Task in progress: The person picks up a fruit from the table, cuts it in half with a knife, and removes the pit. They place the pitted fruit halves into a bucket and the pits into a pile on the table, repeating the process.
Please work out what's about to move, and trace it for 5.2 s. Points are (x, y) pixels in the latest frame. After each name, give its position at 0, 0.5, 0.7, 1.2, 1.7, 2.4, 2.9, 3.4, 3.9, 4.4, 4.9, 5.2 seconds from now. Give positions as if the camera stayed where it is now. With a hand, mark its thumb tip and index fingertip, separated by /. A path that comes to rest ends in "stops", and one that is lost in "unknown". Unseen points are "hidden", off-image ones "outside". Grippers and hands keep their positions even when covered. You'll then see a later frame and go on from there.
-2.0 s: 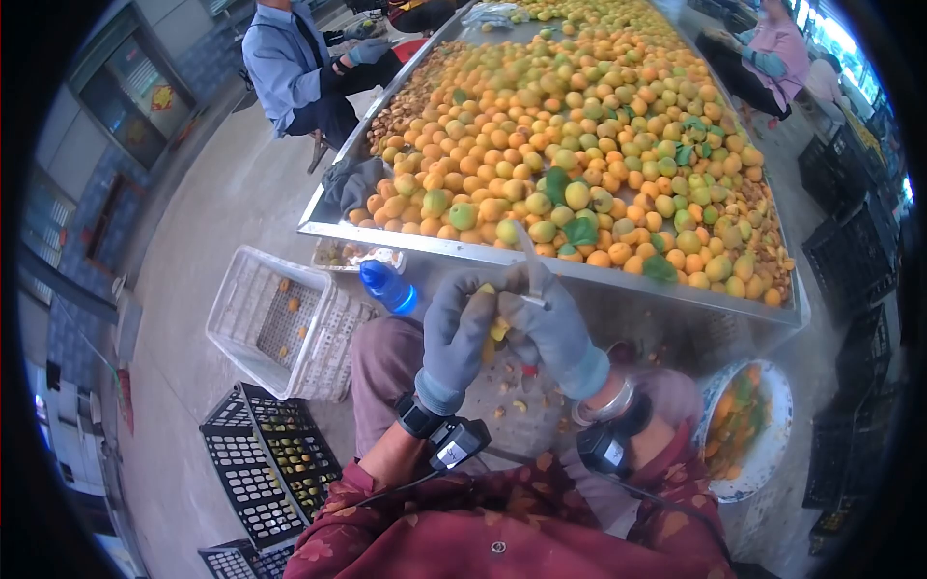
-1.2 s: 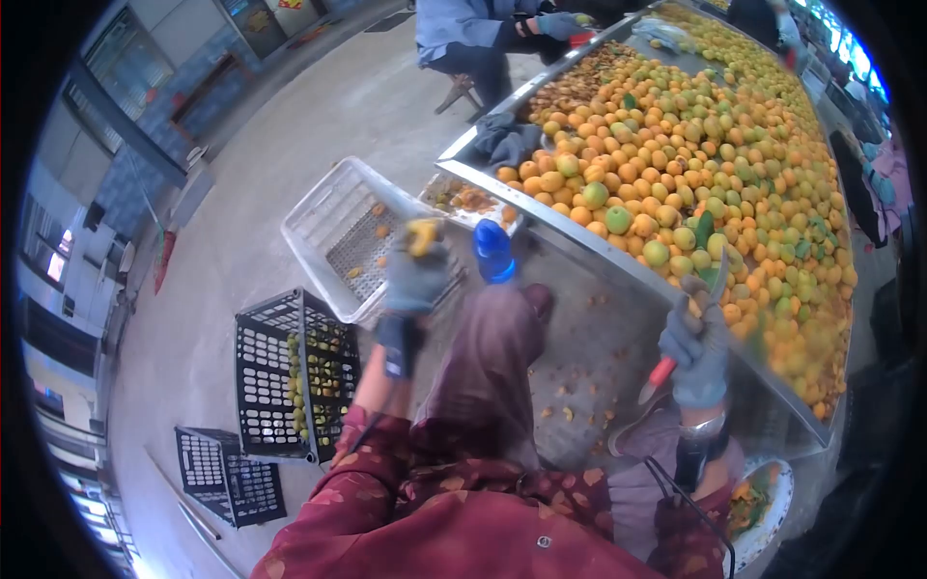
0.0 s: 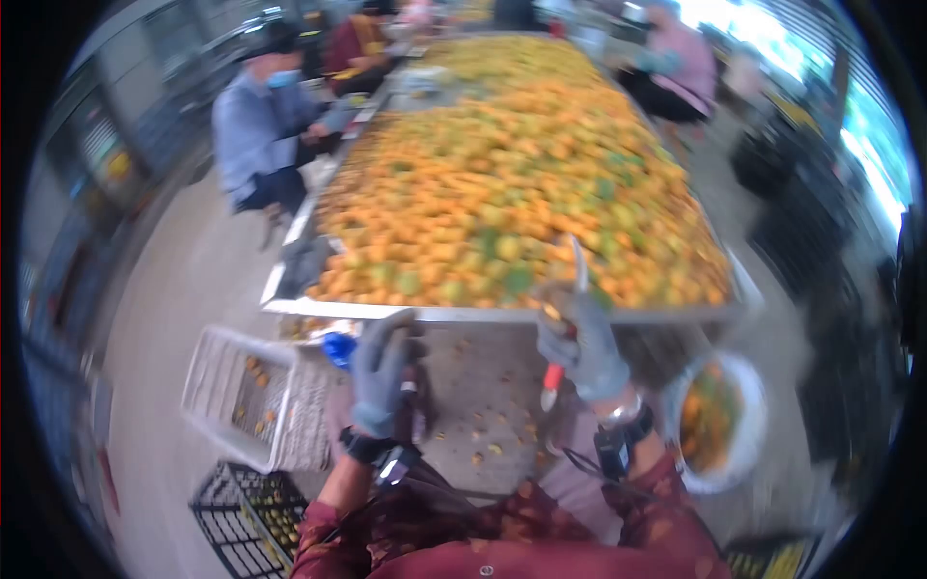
red-handled knife: (571, 318) (779, 373) (782, 387) (690, 287) (596, 212) (590, 225) (580, 206) (491, 221) (477, 242) (474, 240) (461, 242) (472, 237)
orange apricot: hidden hidden hidden hidden hidden hidden (568, 195) (459, 231) (438, 224) (427, 216) (416, 213) (420, 215)
left hand: (402, 334)/(413, 317) (441, 333)/(457, 316) (458, 329)/(473, 311) (476, 253)/(487, 239) (454, 245)/(463, 227) (441, 235)/(451, 219) (445, 239)/(453, 219) (453, 237)/(461, 218) (442, 235)/(439, 206) (414, 217)/(437, 201) (404, 218)/(424, 198) (412, 221)/(424, 199)
right hand: (563, 297)/(541, 297) (762, 367)/(767, 356) (771, 368)/(772, 361) (682, 250)/(675, 252) (583, 212)/(586, 209) (579, 232)/(575, 222) (559, 207)/(559, 200) (465, 236)/(465, 219) (481, 229)/(473, 230) (475, 226)/(468, 232) (465, 227)/(458, 238) (462, 235)/(457, 240)

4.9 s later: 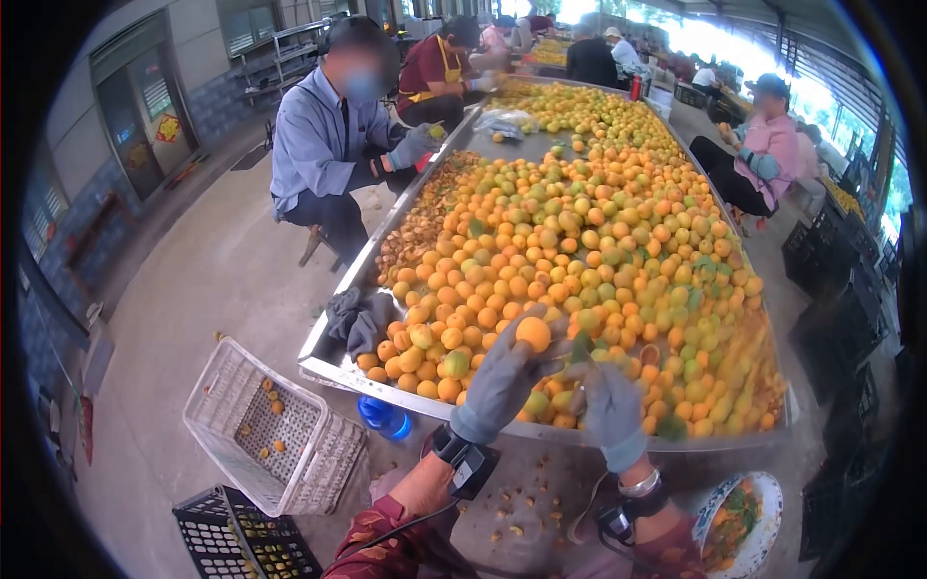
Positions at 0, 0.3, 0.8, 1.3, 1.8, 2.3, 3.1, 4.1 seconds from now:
red-handled knife: (582, 384) (593, 377) (604, 376) (608, 381) (601, 377) (597, 375) (597, 375) (592, 391)
orange apricot: (533, 334) (535, 335) (554, 342) (556, 343) (555, 345) (548, 345) (545, 347) (549, 362)
left hand: (523, 345)/(540, 311) (530, 347)/(539, 310) (552, 358)/(555, 315) (554, 357)/(558, 320) (553, 363)/(557, 321) (553, 362)/(553, 317) (543, 357)/(552, 321) (553, 385)/(559, 332)
right hand: (593, 370)/(577, 375) (585, 375)/(573, 373) (594, 375)/(589, 372) (592, 379)/(587, 375) (589, 379)/(580, 378) (591, 375)/(580, 376) (589, 379)/(583, 374) (581, 392)/(583, 381)

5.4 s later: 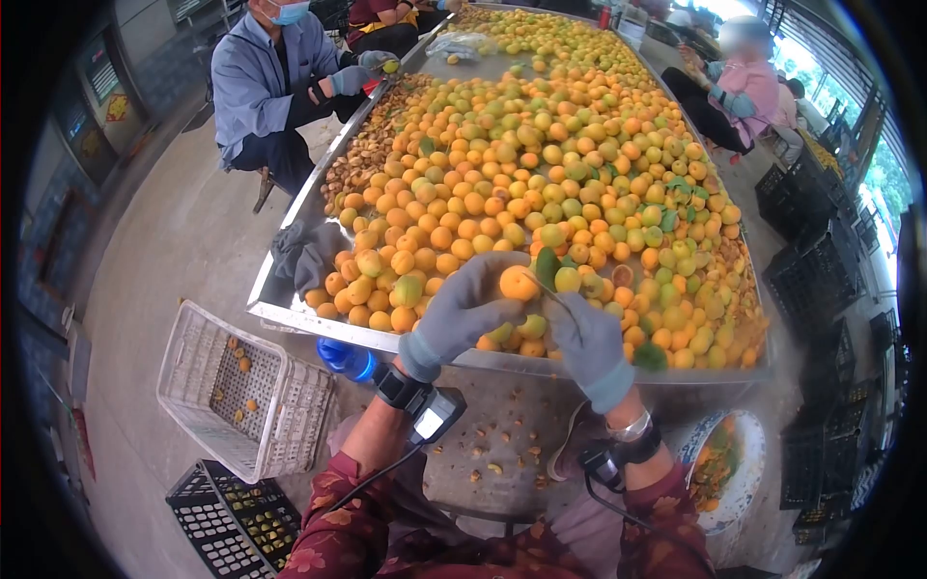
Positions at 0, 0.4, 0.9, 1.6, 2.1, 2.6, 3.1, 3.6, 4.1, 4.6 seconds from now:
red-handled knife: (566, 310) (560, 312) (559, 315) (555, 317) (551, 317) stops
left hand: (517, 309)/(524, 257) (513, 304)/(520, 258) (518, 310)/(527, 268) (522, 296)/(532, 274) (527, 305)/(531, 271) (529, 312)/(532, 272) (527, 299)/(538, 277) (525, 312)/(530, 267) (534, 310)/(544, 273) (527, 303)/(539, 283)
right hand: (549, 311)/(551, 304) (545, 313)/(549, 309) (542, 316)/(551, 317) (544, 313)/(544, 311) (537, 320)/(539, 312) (536, 324)/(541, 306) (534, 326)/(535, 324) (535, 324)/(539, 311) (540, 315)/(548, 316) (533, 316)/(533, 316)

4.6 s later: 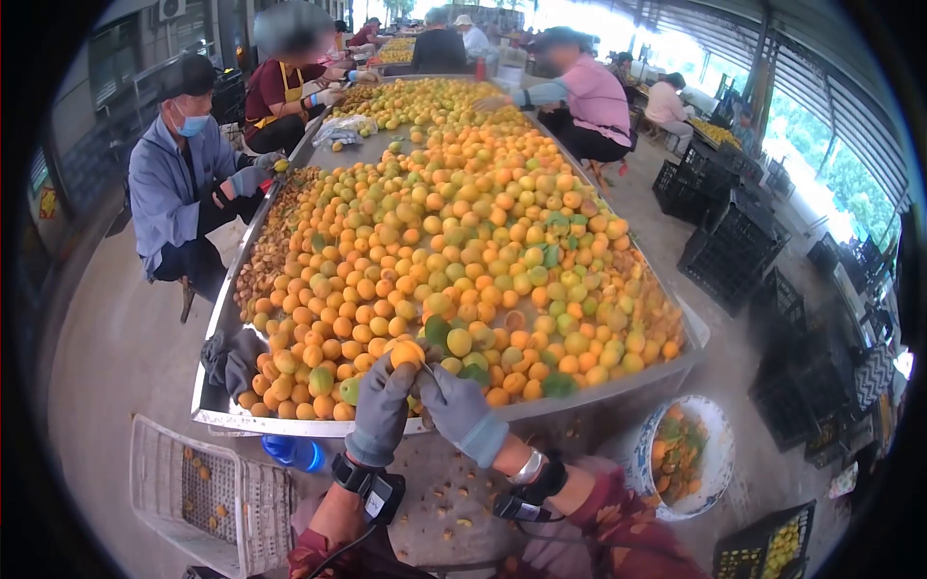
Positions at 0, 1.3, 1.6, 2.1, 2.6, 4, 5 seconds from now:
red-handled knife: (435, 379) (460, 379) (458, 387) (452, 388) (461, 373) (468, 368) (465, 382)
orange apricot: (407, 358) (411, 360) (430, 375) (430, 379) (429, 362) (423, 366) (432, 382)
left hand: (409, 371)/(420, 352) (402, 363)/(406, 340) (444, 394)/(429, 351) (447, 391)/(430, 358) (405, 368)/(415, 339) (420, 376)/(425, 348) (430, 396)/(433, 353)
right hand: (419, 380)/(422, 380) (441, 349)/(434, 359) (436, 346)/(431, 363) (437, 351)/(426, 371) (452, 347)/(439, 354) (434, 358)/(438, 352) (448, 367)/(438, 365)

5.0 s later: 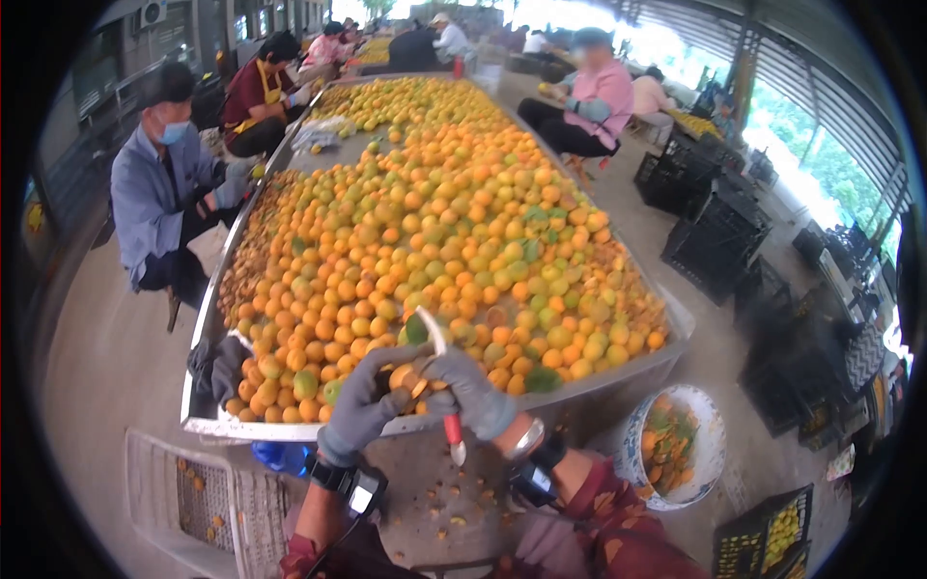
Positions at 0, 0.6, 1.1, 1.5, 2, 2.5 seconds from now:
red-handled knife: (445, 379) (442, 375) (436, 376) (435, 377) (431, 377) (450, 351)
orange apricot: (411, 381) (408, 380) (409, 380) (400, 377) (392, 376) (409, 359)
left hand: (410, 394)/(412, 351) (408, 387)/(412, 351) (400, 378)/(406, 354) (397, 382)/(400, 356) (373, 357)/(379, 349) (386, 366)/(401, 353)
right hand: (427, 365)/(418, 363) (418, 362)/(411, 359) (414, 362)/(409, 361) (409, 360)/(407, 358) (401, 362)/(403, 356) (415, 346)/(417, 338)

